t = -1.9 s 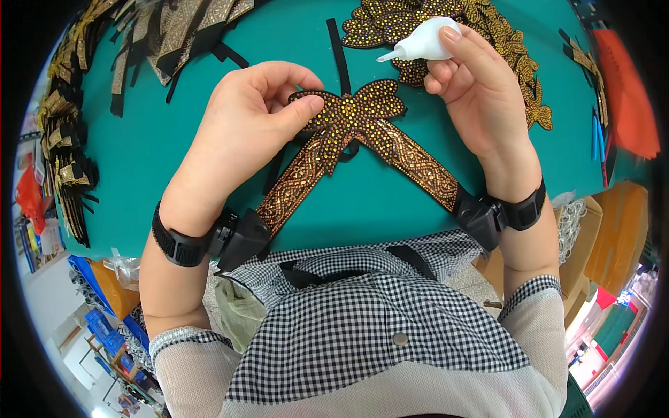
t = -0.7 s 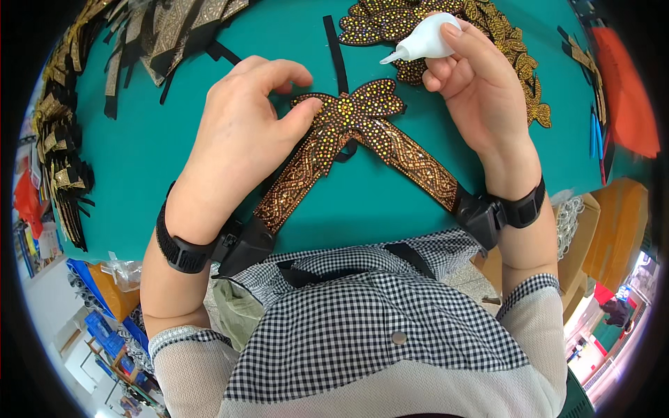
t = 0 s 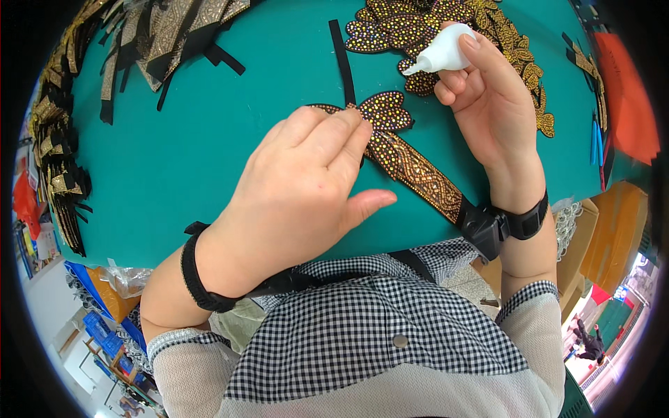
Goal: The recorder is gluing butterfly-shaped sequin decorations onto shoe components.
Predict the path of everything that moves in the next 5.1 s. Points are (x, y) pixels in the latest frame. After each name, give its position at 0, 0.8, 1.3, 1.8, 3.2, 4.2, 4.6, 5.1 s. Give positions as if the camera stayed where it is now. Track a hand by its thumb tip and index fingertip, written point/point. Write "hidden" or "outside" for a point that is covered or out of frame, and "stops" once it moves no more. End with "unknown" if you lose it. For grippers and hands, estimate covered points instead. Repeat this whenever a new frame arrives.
white glue bottle: (444, 50) (567, 54) (595, 110) (584, 91) (574, 100) stops
gold sequin butterfly: (366, 115) (367, 115) (357, 116) (355, 113) (379, 104) (372, 100) (356, 101) (317, 93)
V-shaped glittery sandal strap: (393, 155) (393, 155) (393, 155) (393, 155) (393, 155) (393, 155) (394, 148) (343, 149)
left hand: (367, 200)/(370, 126) (373, 203)/(374, 134) (346, 174)/(361, 130) (341, 165)/(370, 134) (359, 187)/(379, 132) (359, 193)/(372, 128) (329, 168)/(337, 111) (261, 214)/(221, 170)
right hand: (474, 40)/(448, 38) (582, 88)/(559, 54) (599, 124)/(595, 111) (580, 94)/(581, 84) (421, 120)/(427, 115) (441, 200)/(457, 161) (428, 189)/(442, 157) (395, 203)/(419, 172)

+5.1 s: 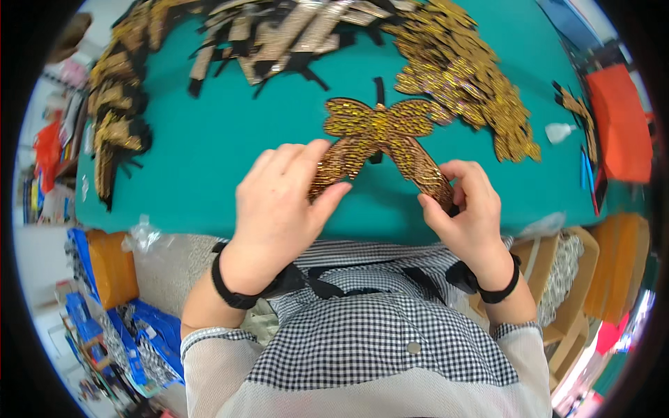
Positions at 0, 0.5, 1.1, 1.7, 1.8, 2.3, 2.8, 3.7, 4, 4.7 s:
gold sequin butterfly: (378, 123) (175, 82) (98, 129) (103, 131) stops
V-shaped glittery sandal strap: (402, 149) (210, 94) (115, 124) (116, 134) stops
V-shaped glittery sandal strap: hidden hidden hidden hidden hidden hidden hidden outside outside (379, 138)
left hand: (335, 188)/(323, 143) (172, 142)/(157, 121) (101, 153)/(97, 153) (104, 159)/(94, 164) (105, 159)/(97, 164) (104, 167)/(97, 167) (247, 15)/(241, 10) outside outside (338, 175)/(335, 155)
right hand: (429, 198)/(446, 173) (382, 193)/(396, 145) (396, 184)/(398, 168) (379, 188)/(382, 175) (376, 192)/(380, 180) (372, 195)/(377, 183) (371, 191)/(376, 184) (364, 187)/(368, 185) (382, 176)/(383, 171) (412, 173)/(424, 161)

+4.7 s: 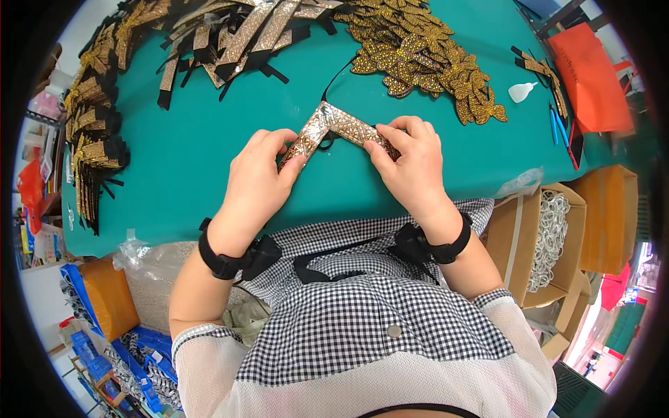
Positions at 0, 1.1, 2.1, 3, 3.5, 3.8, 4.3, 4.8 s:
white glue bottle: (521, 92) (521, 92) (521, 92) (521, 92) (524, 92) (509, 96) (488, 98) (415, 97)
V-shaped glittery sandal strap: (337, 119) (343, 115) (341, 111) (315, 137) (350, 137) (361, 127) stops
gold sequin butterfly: hidden hidden hidden (388, 56) (388, 56) (388, 56) (405, 52) (336, 152)
clear plastic film strip: hidden (326, 152) (132, 252) hidden hidden hidden hidden hidden
left hand: (299, 158)/(293, 139) (302, 154)/(304, 133) (134, 259)/(134, 271) (196, 164)/(186, 142) (331, 155)/(333, 116) (341, 105)/(335, 95) (379, 55)/(375, 43) (313, 149)/(317, 134)
right hand: (372, 145)/(381, 132) (341, 199)/(320, 184) (380, 147)/(378, 128) (517, 109)/(529, 108) (514, 88)/(518, 90) (508, 88)/(502, 81) (485, 101)/(481, 89) (428, 104)/(423, 86)

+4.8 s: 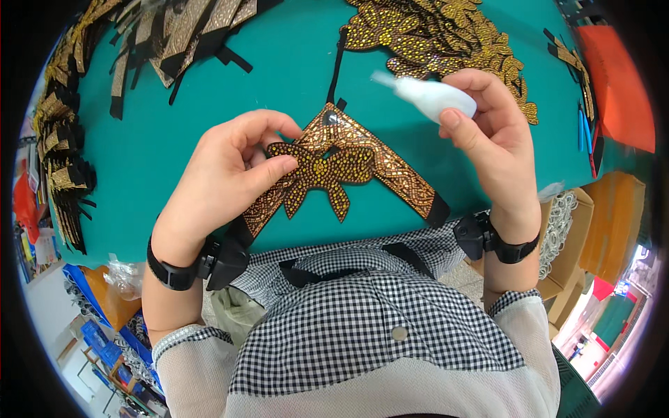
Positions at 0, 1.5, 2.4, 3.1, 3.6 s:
white glue bottle: (434, 98) (383, 90) (438, 39) (452, 40) (458, 49)
gold sequin butterfly: (320, 170) (321, 158) (340, 129) (330, 121) (342, 114)
left hand: (290, 165)/(296, 142) (288, 160)/(286, 135) (312, 122)/(312, 102) (291, 118)/(292, 99) (319, 143)/(336, 114)
right hand: (452, 113)/(447, 83) (401, 89)/(389, 58) (462, 46)/(436, 31) (472, 38)/(453, 27) (474, 36)/(453, 23)

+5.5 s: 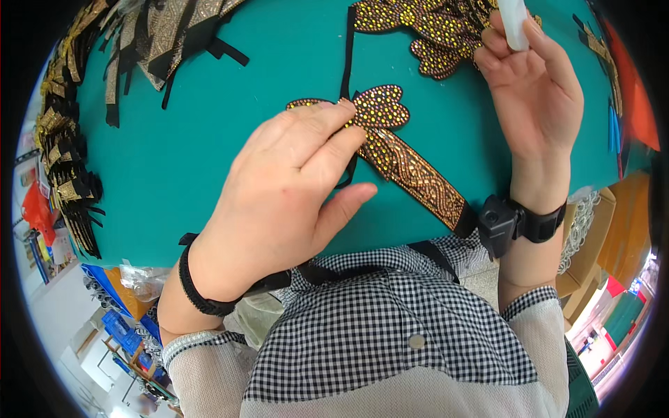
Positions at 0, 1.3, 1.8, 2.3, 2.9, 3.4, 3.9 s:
white glue bottle: (513, 20) (474, 89) (463, 104) (462, 107) (462, 108) (461, 109) hidden
left hand: (356, 185)/(364, 132) (341, 154)/(340, 116) (336, 156)/(344, 131) (339, 147)/(345, 121) (345, 149)/(353, 126) (352, 157)/(355, 128) (350, 162)/(350, 121)
right hand: (537, 26)/(508, 4) (500, 108)/(467, 87) (481, 123)/(461, 96) (482, 129)/(460, 99) unknown

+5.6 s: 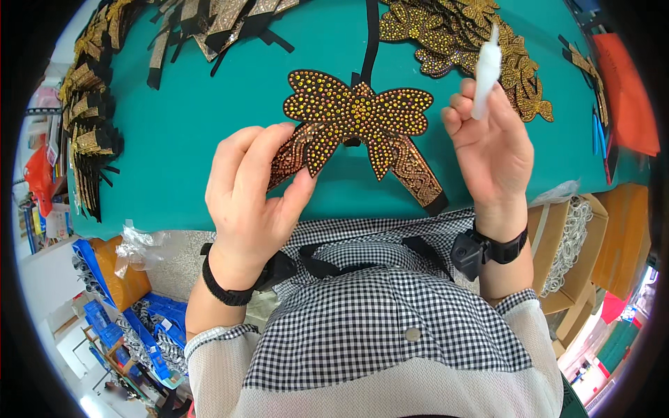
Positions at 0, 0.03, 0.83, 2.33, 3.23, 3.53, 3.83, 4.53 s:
white glue bottle: (486, 75) (480, 75) (451, 54) (409, 87) (413, 78) (411, 89) (406, 88) (418, 59)
gold sequin butterfly: (358, 110) (357, 109) (354, 116) (355, 118) (364, 139) (364, 140) (365, 138) (358, 126)
left hand: (301, 166)/(287, 127) (302, 165)/(289, 126) (307, 180)/(293, 133) (343, 143)/(345, 119) (331, 136)/(325, 118) (332, 137)/(326, 119) (332, 134)/(326, 116) (327, 120)/(322, 98)
right hand: (503, 97)/(482, 74) (497, 95)/(477, 73) (408, 71)/(420, 73) (383, 109)/(379, 80) (419, 82)/(413, 62) (418, 95)/(413, 72) (412, 90)/(410, 70) (434, 52)/(425, 43)

